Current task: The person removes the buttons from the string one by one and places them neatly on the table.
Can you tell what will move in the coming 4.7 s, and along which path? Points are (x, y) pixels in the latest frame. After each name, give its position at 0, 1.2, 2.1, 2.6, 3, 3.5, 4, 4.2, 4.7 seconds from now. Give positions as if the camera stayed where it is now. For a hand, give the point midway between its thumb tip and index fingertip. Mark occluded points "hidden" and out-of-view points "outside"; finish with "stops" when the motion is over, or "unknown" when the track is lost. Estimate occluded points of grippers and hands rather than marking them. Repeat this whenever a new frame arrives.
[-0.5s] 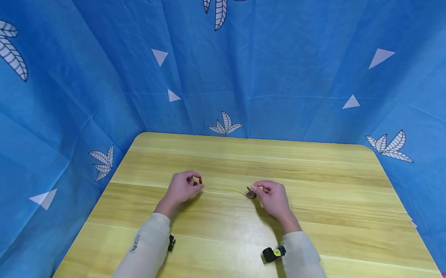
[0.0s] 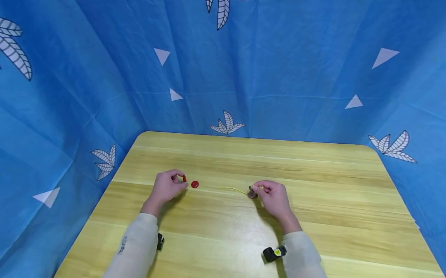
yellow string: (232, 188) (233, 189) (234, 189) (234, 189) (237, 190) (241, 191) (245, 191) (245, 191) (242, 189)
bright red button: (185, 178) (172, 183) stops
left hand: (189, 180) (176, 184) (182, 181) (205, 177) (227, 180) (244, 186) (253, 190) stops

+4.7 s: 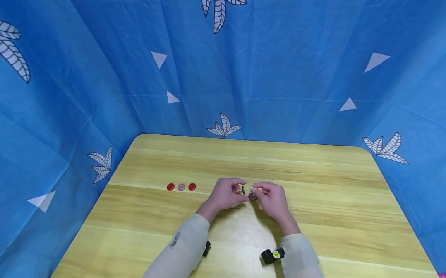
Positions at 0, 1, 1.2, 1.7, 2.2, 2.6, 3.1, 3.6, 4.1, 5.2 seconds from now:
yellow string: (239, 191) (240, 189) (239, 188) (233, 188) (231, 187) (229, 187) (227, 194) stops
dark brown button: (243, 190) (234, 188) (230, 188) (220, 187) (211, 186) (201, 186) (193, 191) (189, 195) stops
left hand: (249, 191) (238, 189) (234, 188) (224, 187) (215, 186) (206, 186) (198, 193) (194, 198) stops

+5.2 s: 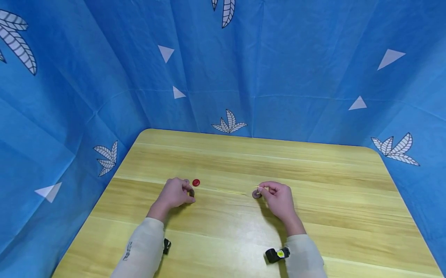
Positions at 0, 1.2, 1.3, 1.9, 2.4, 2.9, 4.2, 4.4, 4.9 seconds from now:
yellow string: (232, 192) (232, 192) (232, 192) (232, 192) (237, 192) (242, 188) (248, 183) stops
left hand: (196, 196) (197, 195) (197, 195) (205, 185) (234, 183) (252, 187) (257, 183) stops

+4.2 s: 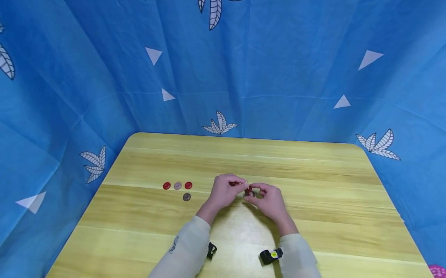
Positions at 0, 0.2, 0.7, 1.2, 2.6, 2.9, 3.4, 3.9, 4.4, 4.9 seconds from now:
yellow string: (240, 184) (240, 183) (238, 183) (239, 185) (235, 191) (235, 191) (233, 191) (239, 190) (235, 190) (234, 188)
dark red button: (248, 191) (246, 190) (245, 189) (245, 187) (243, 190) (243, 191) (240, 191) (236, 189) (228, 188) (220, 186)
left hand: (249, 183) (249, 183) (247, 182) (236, 182) (246, 191) (246, 190) (244, 191) (239, 189) (231, 188) (224, 187)

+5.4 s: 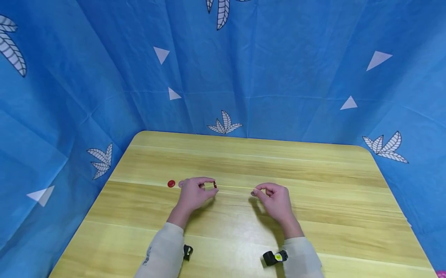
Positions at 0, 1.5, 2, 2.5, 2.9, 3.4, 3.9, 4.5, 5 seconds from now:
yellow string: (233, 187) (228, 191) (228, 193) (229, 193) (229, 193) (229, 193) (230, 193) (236, 195) (243, 193)
dark red button: (215, 185) (190, 184) (182, 186) (178, 192) stops
left hand: (218, 184) (194, 184) (187, 187) (182, 193) (183, 194) (183, 193) (192, 183) (233, 178) (249, 184)

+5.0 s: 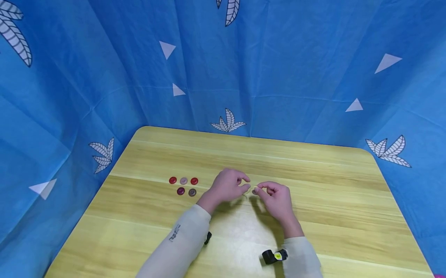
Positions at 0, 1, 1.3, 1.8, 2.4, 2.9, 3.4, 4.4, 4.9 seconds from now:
yellow string: (245, 192) (252, 185) (252, 184) (249, 181) stops
left hand: (251, 183) (255, 184) (256, 184) (257, 182) (256, 183) (256, 182) (255, 182) (247, 179) (241, 181)

